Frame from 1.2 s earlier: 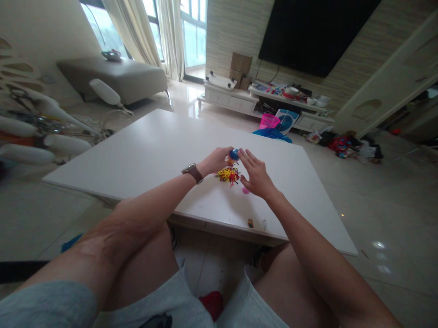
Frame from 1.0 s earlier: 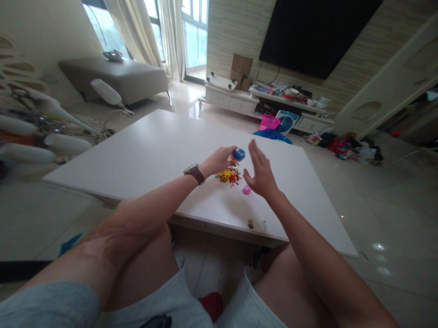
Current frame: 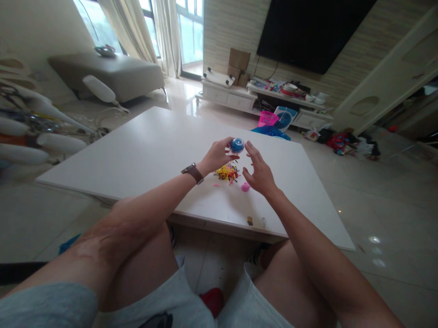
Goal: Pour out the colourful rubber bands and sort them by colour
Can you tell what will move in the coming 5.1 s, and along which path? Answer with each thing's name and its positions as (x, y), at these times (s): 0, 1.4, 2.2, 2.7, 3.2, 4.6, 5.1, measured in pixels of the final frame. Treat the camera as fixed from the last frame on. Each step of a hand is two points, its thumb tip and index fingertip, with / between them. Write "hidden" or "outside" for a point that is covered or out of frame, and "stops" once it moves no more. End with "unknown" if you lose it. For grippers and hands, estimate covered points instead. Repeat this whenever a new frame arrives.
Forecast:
left hand: (240, 158)/(238, 145) (238, 165)/(239, 156) (240, 161)/(241, 152) stops

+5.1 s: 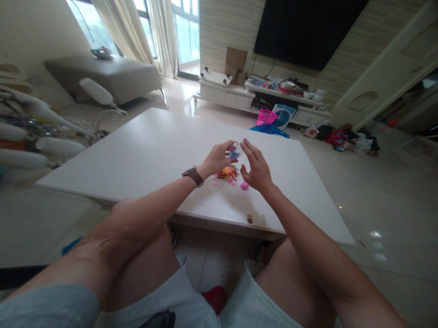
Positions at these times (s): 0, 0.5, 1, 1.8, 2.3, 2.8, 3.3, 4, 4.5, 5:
clear plastic bottle: (233, 152) (233, 150) (233, 151) (238, 154) (248, 154) (244, 155) (244, 155) (245, 153) (243, 156) (252, 152)
left hand: (237, 161)/(238, 148) (238, 160)/(239, 146) (236, 160)/(237, 146) (234, 166)/(239, 146) (227, 157)/(227, 152) (228, 157)/(227, 154) (231, 156)/(229, 157) (232, 156)/(231, 156) (229, 156)/(229, 153) (230, 192)/(238, 171)
right hand: (243, 165)/(241, 143) (243, 165)/(240, 143) (242, 164)/(241, 142) (238, 160)/(243, 144) (245, 156)/(255, 141) (241, 158)/(250, 142) (241, 157)/(253, 139) (243, 156)/(254, 140) (245, 160)/(250, 147) (253, 156)/(258, 148)

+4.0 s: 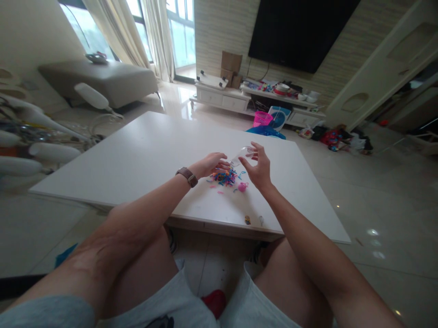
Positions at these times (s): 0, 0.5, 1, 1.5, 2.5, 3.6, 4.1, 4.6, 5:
clear plastic bottle: (242, 155) (240, 158) (249, 154) (262, 155) (262, 175) stops
pink bottle cap: (242, 187) (242, 187) (242, 187) (242, 187) (242, 187) (241, 188) (247, 188) (250, 194) (250, 195)
left hand: (229, 158)/(228, 158) (226, 158)/(226, 155) (228, 194)/(235, 173) (228, 179)/(232, 173) (228, 183)/(230, 175) (218, 181)/(222, 173) (225, 160)/(225, 160) (224, 186)/(229, 169) (224, 178)/(229, 174)
right hand: (240, 158)/(250, 143) (242, 161)/(246, 149) (250, 158)/(254, 150) (255, 159)/(264, 160) (258, 180)/(260, 174) (239, 188)/(234, 185) (247, 188)/(245, 187) (251, 195)/(248, 194) (251, 197)/(249, 196)

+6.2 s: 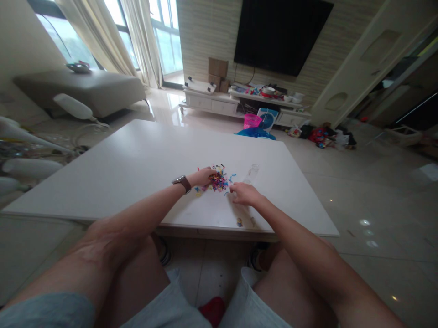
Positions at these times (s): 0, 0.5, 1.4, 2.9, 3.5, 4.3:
bunch of colourful rubber bands: (216, 180) (215, 181) (211, 181) (209, 182) (208, 183) (204, 179)
left hand: (212, 180)/(217, 178) (219, 184)/(221, 173) (217, 173)/(219, 171) (195, 165)/(198, 163) stops
right hand: (235, 200)/(232, 194) (236, 200)/(232, 194) (235, 199)/(231, 194) (218, 168)/(217, 169) (208, 166)/(205, 172) (202, 173)/(203, 170)

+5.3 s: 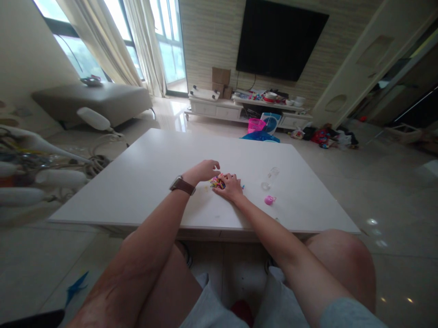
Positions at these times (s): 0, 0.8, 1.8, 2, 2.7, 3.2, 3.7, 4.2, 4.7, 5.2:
bunch of colourful rubber bands: (219, 183) (222, 183) (190, 177) (195, 179) (184, 181) (181, 176) (178, 176) (169, 180) stops
left hand: (219, 172)/(219, 170) (204, 157)/(207, 156) (195, 149)/(197, 150) (196, 149)/(198, 150) (192, 154)/(194, 155) (180, 148)/(183, 150) (153, 157)/(156, 160) (153, 164)/(157, 167) (152, 166)/(155, 169) (158, 171)/(160, 170)
right hand: (214, 189)/(218, 178) (176, 177)/(181, 172) (191, 173)/(193, 168) (211, 170)/(214, 166) (192, 171)/(194, 167) (185, 173)/(185, 170) (186, 171)/(186, 170) (184, 157)/(183, 158) (183, 157)/(178, 163) (193, 173)/(196, 167)

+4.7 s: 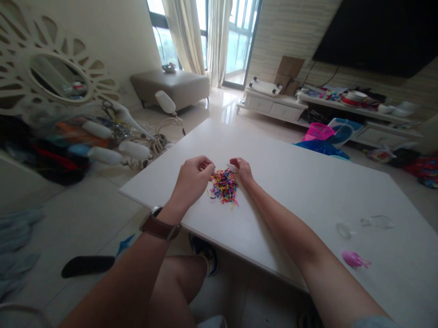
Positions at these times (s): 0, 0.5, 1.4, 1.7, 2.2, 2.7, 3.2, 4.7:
clear plastic bottle: (365, 224) (365, 224) (365, 224) (365, 224) (360, 213) (359, 208) (365, 211) (365, 211)
pink bottle cap: (353, 260) (353, 260) (353, 260) (353, 260) (353, 260) (353, 260) (353, 260) (362, 237)
left hand: (214, 166)/(215, 170) (211, 168)/(212, 166) (246, 194)/(251, 187) (235, 191)/(239, 182) (234, 170)/(230, 163) (223, 168)/(222, 168) (218, 175)/(216, 173) (228, 181)/(228, 180)
right hand: (236, 158)/(228, 162) (245, 180)/(248, 172) (278, 212)/(278, 202) (368, 218)/(369, 205) (357, 209)/(360, 198) (357, 202)/(374, 192) (362, 245)/(354, 234) (355, 234)/(353, 230)

